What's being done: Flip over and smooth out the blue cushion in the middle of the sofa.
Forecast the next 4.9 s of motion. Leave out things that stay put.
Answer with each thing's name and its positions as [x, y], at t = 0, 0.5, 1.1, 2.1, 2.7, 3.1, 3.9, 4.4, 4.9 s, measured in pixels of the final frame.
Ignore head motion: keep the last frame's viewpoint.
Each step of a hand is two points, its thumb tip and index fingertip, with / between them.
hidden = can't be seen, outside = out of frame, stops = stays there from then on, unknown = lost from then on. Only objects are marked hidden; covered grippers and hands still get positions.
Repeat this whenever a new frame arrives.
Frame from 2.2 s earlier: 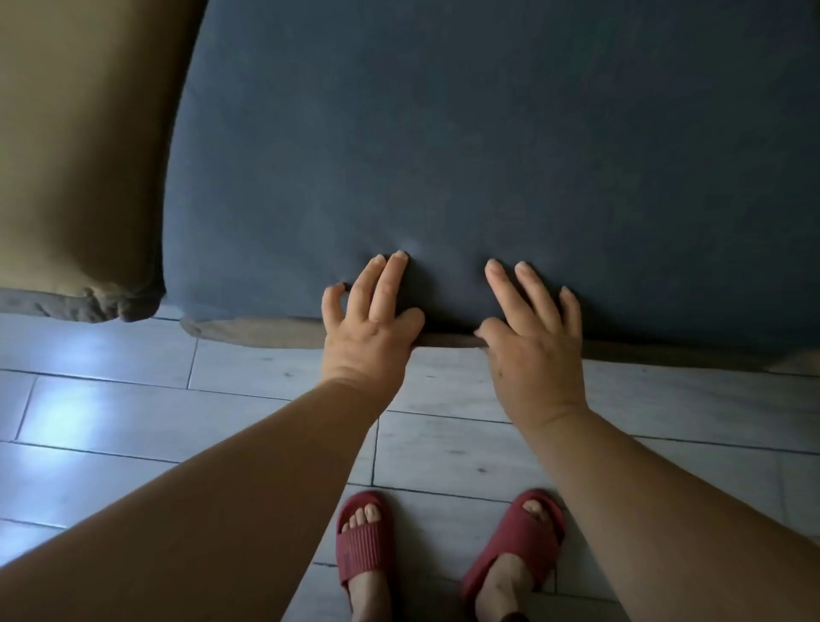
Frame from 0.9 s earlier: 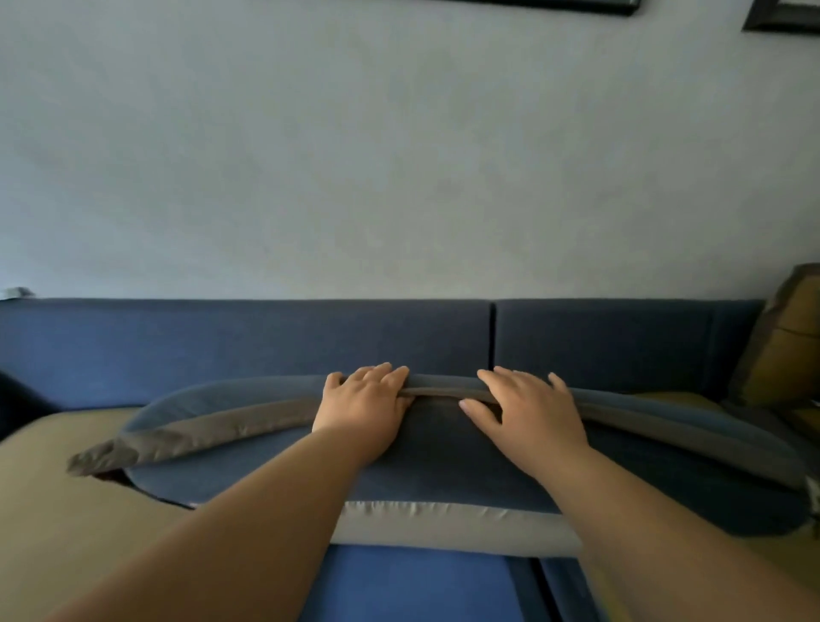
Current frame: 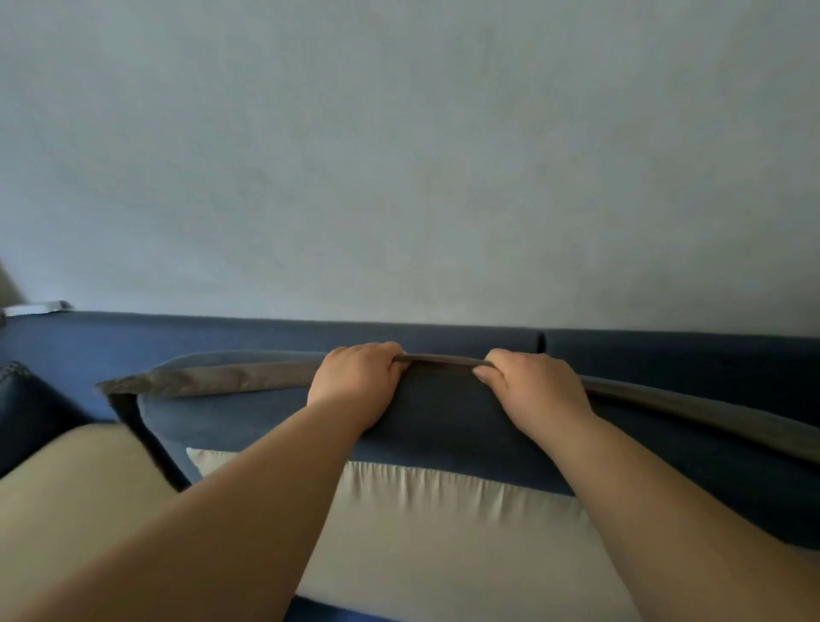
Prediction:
blue seat cushion with beige mesh underside: [455, 500] outside outside [444, 493] [426, 554] stops
left hand: [401, 349]/[402, 360] [329, 575]/[313, 586] [396, 435]/[373, 460] [422, 394]/[416, 405] [404, 488]/[397, 463] [379, 456]/[371, 435] [387, 469]/[380, 448] [429, 462]/[426, 442] [460, 475]/[453, 454]
right hand: [475, 359]/[489, 371] [483, 616]/outside [498, 431]/[527, 457] [448, 402]/[453, 392] [419, 487]/[434, 464] [387, 468]/[400, 448] [396, 471]/[406, 453] [445, 458]/[456, 438] [468, 473]/[479, 454]

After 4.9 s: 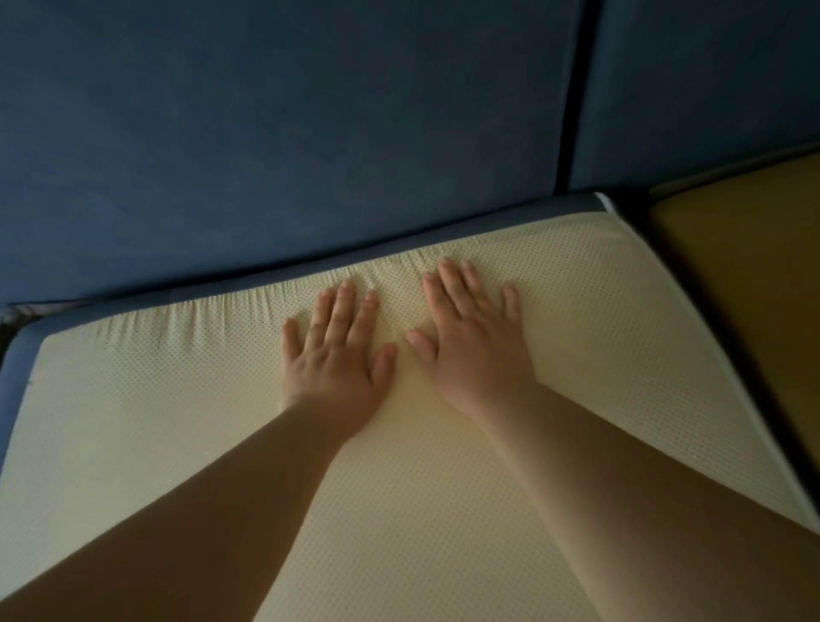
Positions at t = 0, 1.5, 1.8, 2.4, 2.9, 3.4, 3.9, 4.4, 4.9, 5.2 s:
left hand: [387, 338]/[365, 285] [474, 460]/[446, 378] [391, 502]/[362, 416] [190, 543]/[182, 462] outside outside outside outside outside outside
right hand: [408, 326]/[430, 266] [519, 441]/[562, 352] [426, 498]/[460, 407] [246, 558]/[276, 463] outside/[34, 559] outside/[95, 582] outside/[34, 607] outside outside/[365, 609] outside/[455, 618]

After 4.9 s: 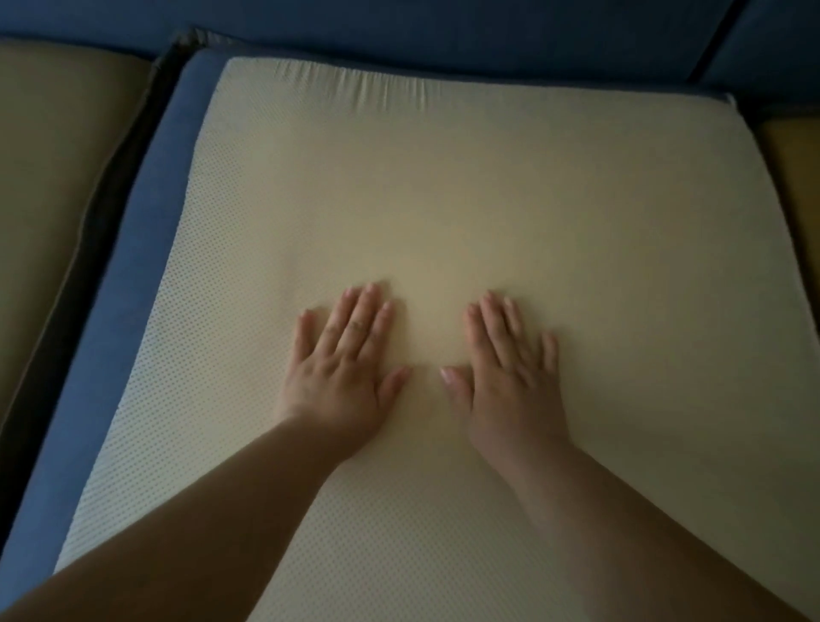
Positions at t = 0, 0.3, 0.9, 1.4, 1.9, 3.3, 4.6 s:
left hand: [406, 361]/[383, 303] [484, 373]/[459, 307] [747, 414]/[706, 329] [698, 413]/[667, 351] [716, 415]/[686, 347] [446, 496]/[414, 419] [195, 496]/[170, 434]
right hand: [447, 368]/[475, 313] [513, 388]/[540, 334] [725, 410]/[762, 360] [712, 420]/[730, 372] [730, 422]/[746, 369] [490, 492]/[512, 415] [239, 512]/[263, 440]

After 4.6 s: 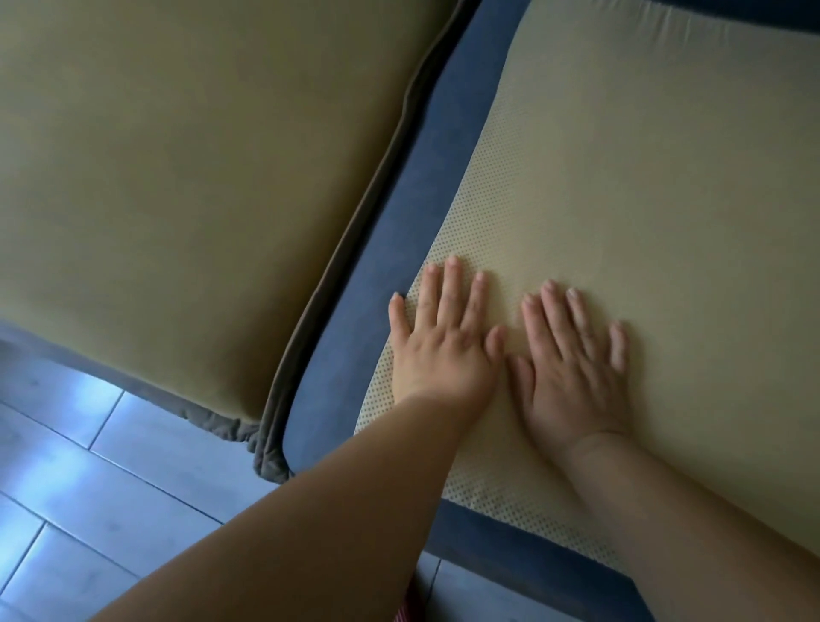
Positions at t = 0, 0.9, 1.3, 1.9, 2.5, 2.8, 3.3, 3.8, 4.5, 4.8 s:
blue seat cushion with beige mesh underside: [653, 276] [653, 276] [653, 276] [653, 276] [653, 276] [653, 276] [653, 276] [653, 276] [697, 322] [746, 283]
left hand: [496, 320]/[479, 266] [530, 417]/[515, 344] [689, 472]/[667, 387] outside outside outside outside/[712, 597] outside/[578, 605] outside/[586, 607] outside
right hand: [517, 351]/[533, 302] [580, 452]/[608, 381] [712, 505]/[735, 433] outside outside outside outside outside/[674, 621] outside outside

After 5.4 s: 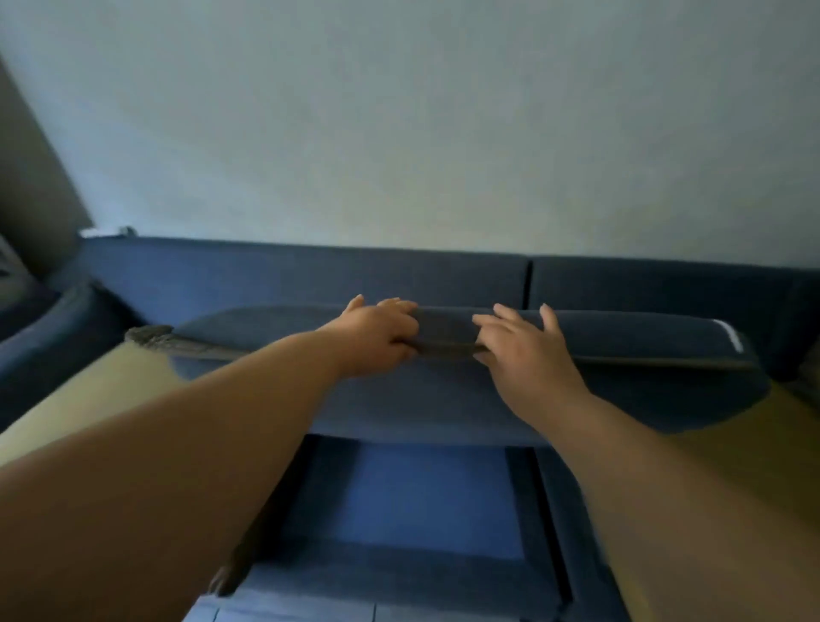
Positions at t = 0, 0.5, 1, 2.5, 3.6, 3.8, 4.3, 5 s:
blue seat cushion with beige mesh underside: [448, 372] [440, 381] [430, 349] [439, 375] [449, 351] [434, 345] [432, 383] [435, 423]
left hand: [410, 345]/[407, 343] [413, 274]/[410, 267] [418, 236]/[422, 227] [417, 267]/[395, 284] [424, 260]/[418, 269] [417, 269]/[414, 279] [425, 310]/[421, 319] [421, 353]/[414, 349]
right hand: [480, 343]/[477, 347] [469, 284]/[471, 278] [463, 242]/[459, 231] [496, 265]/[504, 282] [454, 261]/[460, 271] [444, 270]/[447, 281] [440, 313]/[447, 317] [426, 361]/[435, 358]

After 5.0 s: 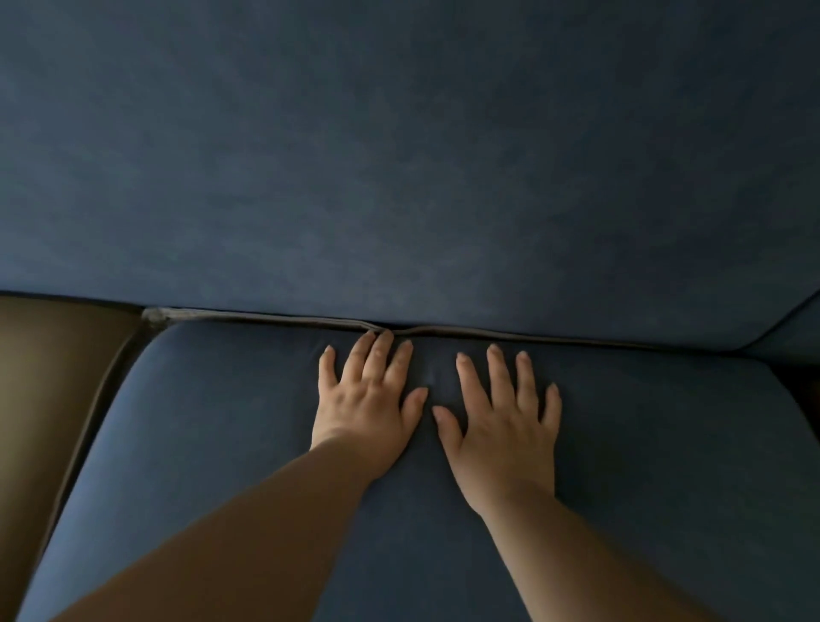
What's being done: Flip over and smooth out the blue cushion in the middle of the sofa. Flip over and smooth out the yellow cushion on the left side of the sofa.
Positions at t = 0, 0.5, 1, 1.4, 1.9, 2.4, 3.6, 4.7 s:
blue seat cushion with beige mesh underside: [455, 507] [448, 506] [418, 532] [418, 532] [418, 532] [418, 532] [418, 532] hidden
left hand: [422, 385]/[402, 338] [423, 382]/[403, 332] [404, 531]/[382, 440] unknown
right hand: [440, 407]/[465, 369] [440, 401]/[464, 349] [440, 555]/[441, 463] unknown

